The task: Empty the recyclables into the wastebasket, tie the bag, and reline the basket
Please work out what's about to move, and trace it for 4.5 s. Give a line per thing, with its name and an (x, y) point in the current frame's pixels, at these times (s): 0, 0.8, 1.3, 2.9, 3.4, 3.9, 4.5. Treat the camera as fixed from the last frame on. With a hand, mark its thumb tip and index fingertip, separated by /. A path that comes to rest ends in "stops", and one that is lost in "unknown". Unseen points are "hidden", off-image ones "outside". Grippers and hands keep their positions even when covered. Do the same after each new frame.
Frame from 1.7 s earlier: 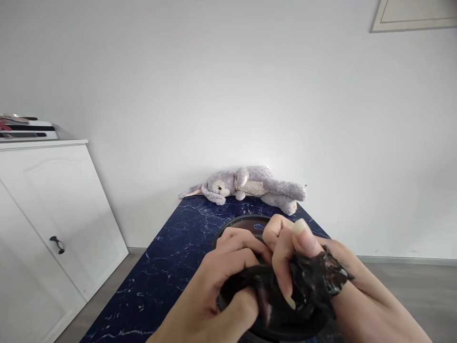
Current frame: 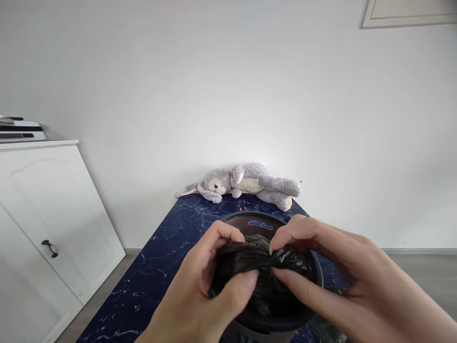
filled black trash bag: (266, 278) (269, 282) (271, 283) (273, 278) (239, 278) (268, 270) (275, 285)
left hand: (253, 265)/(249, 257) (222, 229)/(237, 285) (254, 258)/(261, 303) (233, 242)/(255, 278) (264, 284)/(267, 285) (254, 281)/(277, 255) (257, 270)/(274, 283)
right hand: (280, 264)/(271, 260) (288, 196)/(267, 214) (262, 212)/(267, 241) (268, 205)/(282, 233) (244, 287)/(236, 244) (232, 245)/(236, 270) unknown

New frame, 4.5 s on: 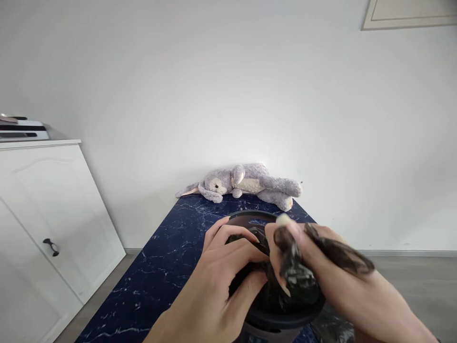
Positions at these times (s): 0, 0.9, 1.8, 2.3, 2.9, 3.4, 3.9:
filled black trash bag: (275, 281) (265, 269) (249, 266) (252, 262) (251, 262) (240, 267) (241, 264)
brown plastic wastebasket: (268, 300) (268, 300) (268, 300) (268, 300) (268, 300) (268, 300) (249, 305)
left hand: (258, 266)/(274, 279) (249, 244)/(251, 235) (240, 223)/(230, 244) (234, 208)/(226, 223) (221, 200)/(211, 215) (220, 208)/(220, 221) (215, 207)/(211, 194)

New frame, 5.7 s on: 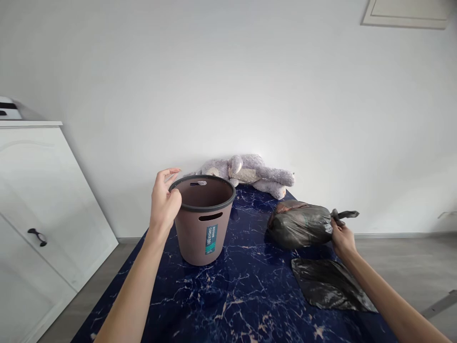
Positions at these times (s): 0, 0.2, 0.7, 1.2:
brown plastic wastebasket: (203, 219) (201, 218) (221, 215) (237, 212)
empty black bin liner: (331, 284) (331, 284) (334, 282) (350, 290)
left hand: (178, 198)/(180, 173) (177, 197)/(177, 173) (205, 196)/(206, 178) (292, 286)/(312, 284)
right hand: (328, 210)/(324, 216) (322, 220)/(322, 226) (349, 276)/(349, 260) (324, 304)/(322, 272)

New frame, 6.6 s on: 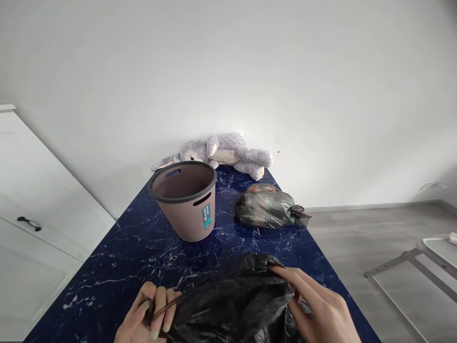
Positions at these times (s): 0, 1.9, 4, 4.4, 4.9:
brown plastic wastebasket: (187, 201) (187, 201) (224, 244) (221, 246) (239, 259)
empty black bin liner: (232, 305) (257, 300) hidden hidden hidden

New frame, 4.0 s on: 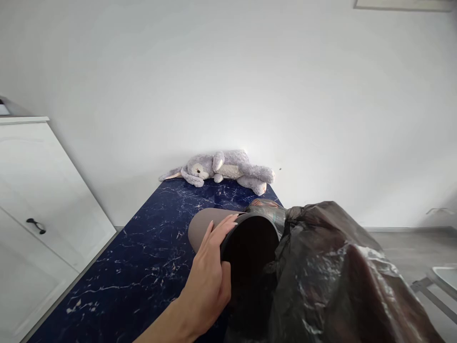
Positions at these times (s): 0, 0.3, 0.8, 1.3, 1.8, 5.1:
brown plastic wastebasket: (232, 250) (229, 252) (245, 266) (240, 257) (232, 262) (254, 266)
empty black bin liner: hidden hidden hidden (268, 271) (262, 282) (252, 255)
left hand: (224, 256)/(233, 222) (221, 262)/(232, 226) (259, 308)/(289, 287) (208, 252)/(215, 223) (192, 241)/(189, 217) (182, 298)/(184, 314)

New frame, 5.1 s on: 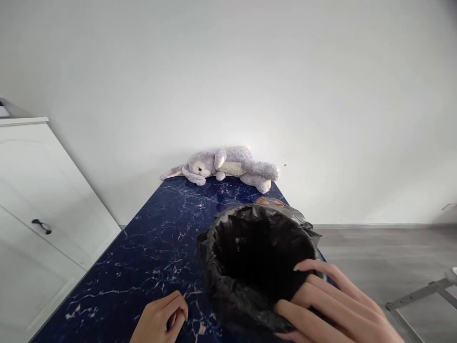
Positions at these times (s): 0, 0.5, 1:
brown plastic wastebasket: (261, 276) (313, 288) (347, 295)
empty black bin liner: (258, 265) (318, 271) (357, 275)
left hand: (183, 305)/(185, 322) (184, 289)/(187, 303) (194, 239)/(197, 246)

